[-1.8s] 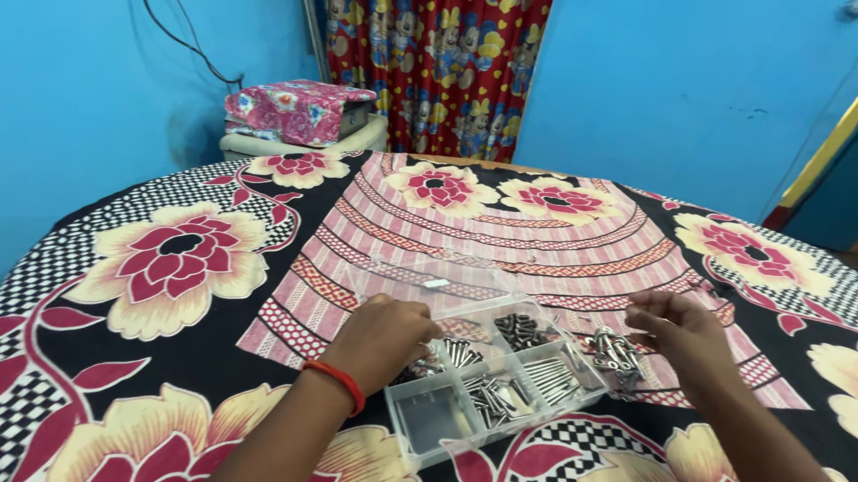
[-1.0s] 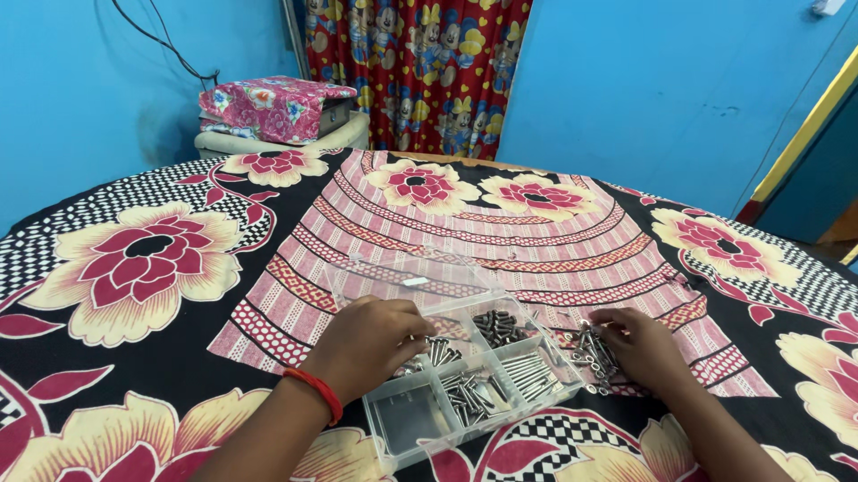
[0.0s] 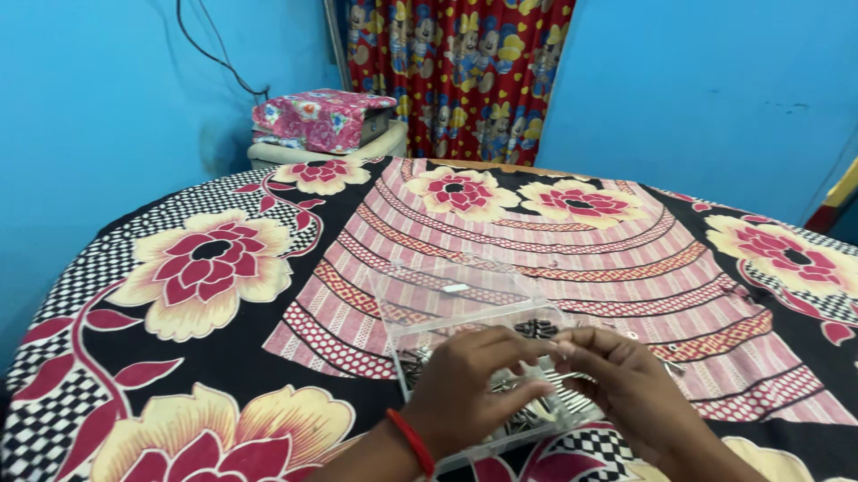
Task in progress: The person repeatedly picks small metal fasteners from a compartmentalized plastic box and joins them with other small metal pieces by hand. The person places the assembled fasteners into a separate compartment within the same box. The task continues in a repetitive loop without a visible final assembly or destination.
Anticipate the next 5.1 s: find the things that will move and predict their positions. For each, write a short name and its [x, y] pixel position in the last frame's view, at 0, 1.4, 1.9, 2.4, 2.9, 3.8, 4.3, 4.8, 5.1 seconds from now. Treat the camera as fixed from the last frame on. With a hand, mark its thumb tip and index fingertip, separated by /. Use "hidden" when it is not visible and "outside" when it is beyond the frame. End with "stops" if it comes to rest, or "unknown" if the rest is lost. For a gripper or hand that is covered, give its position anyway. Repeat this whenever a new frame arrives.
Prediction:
clear plastic compartment box: [476, 341] [476, 341] [476, 341] [476, 341] [476, 341] [476, 341] [476, 341] [476, 341] [503, 374]
pile of loose bolts, nuts and washers: [643, 371] [643, 371] [643, 371] [643, 371] [643, 371] [643, 371] [643, 371] [643, 371] [658, 380]
left hand: [547, 394]/[552, 360] [445, 354]/[457, 352] [450, 358]/[459, 350] [454, 358]/[464, 353] [515, 370]/[518, 355] [524, 369]/[517, 382] [485, 358]/[475, 362] [424, 379]/[435, 369] [407, 369]/[430, 356]
right hand: [572, 347]/[556, 349] [607, 344]/[603, 317] [611, 345]/[611, 334] [617, 348]/[617, 346] [586, 347]/[580, 334] [552, 378]/[555, 344] [593, 356]/[593, 331] [678, 427]/[656, 345] [646, 415]/[625, 343]

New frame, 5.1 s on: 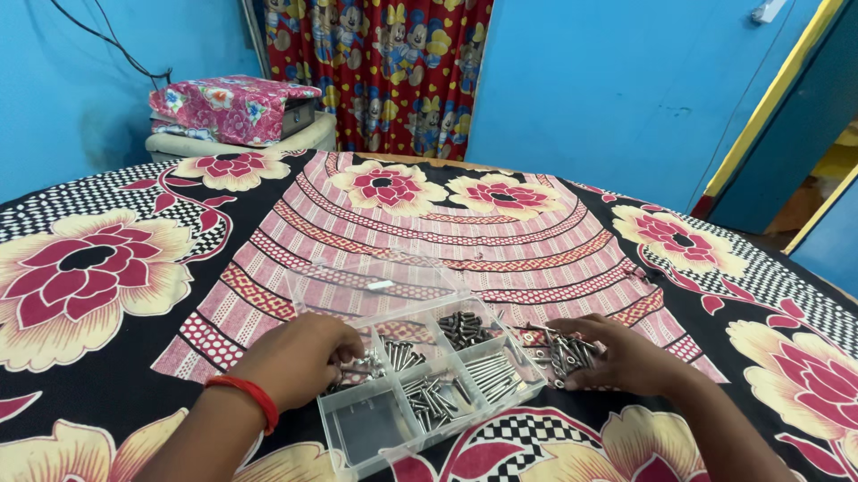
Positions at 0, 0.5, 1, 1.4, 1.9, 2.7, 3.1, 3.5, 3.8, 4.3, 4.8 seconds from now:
long silver bolt: hidden hidden hidden hidden hidden hidden hidden [507, 334] [503, 347] [467, 310] [475, 320]
pile of loose bolts, nuts and washers: [568, 355] [555, 336] stops
left hand: [330, 368]/[355, 352] [319, 364]/[343, 338] [338, 365]/[349, 340] [337, 367]/[349, 341] [334, 358]/[345, 337] [412, 337]/[412, 330] [513, 384]/[521, 372] [505, 358]/[494, 323] [493, 347]/[497, 336] [456, 321]/[460, 312] [461, 329]/[466, 320]
right hand: [565, 389]/[545, 323] [582, 328]/[581, 320] [617, 325]/[608, 319] [583, 334]/[576, 325] [517, 351]/[501, 326] [533, 349]/[522, 329] [538, 353]/[525, 326] [523, 344]/[539, 302] [496, 358]/[516, 312] [548, 371]/[540, 362] [534, 380]/[540, 372]

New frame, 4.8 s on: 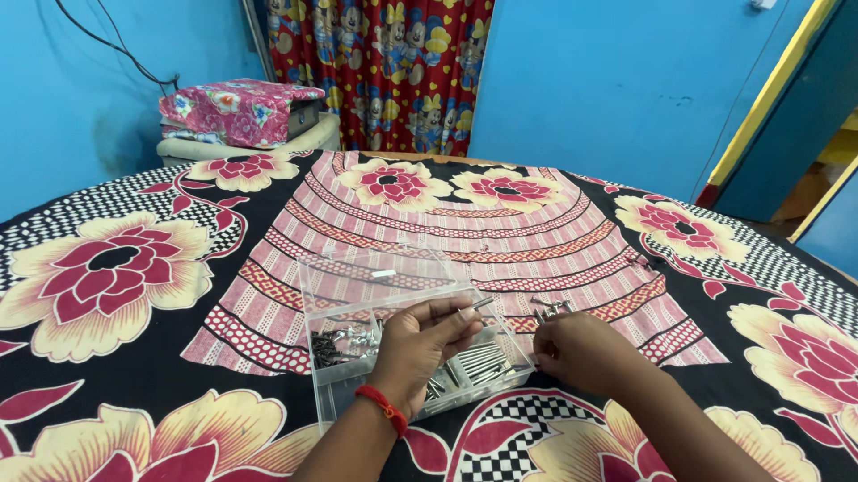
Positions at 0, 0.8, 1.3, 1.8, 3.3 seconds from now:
long silver bolt: [479, 305] [500, 320] [496, 317] [477, 302] [496, 315]
left hand: [466, 314]/[470, 305] [492, 332]/[495, 319] [493, 332]/[491, 318] [468, 313]/[473, 300] [481, 319]/[486, 313]
right hand: [538, 363]/[544, 355] [528, 312]/[517, 299] [526, 310]/[516, 303] [552, 360]/[543, 350] [519, 310]/[513, 307]

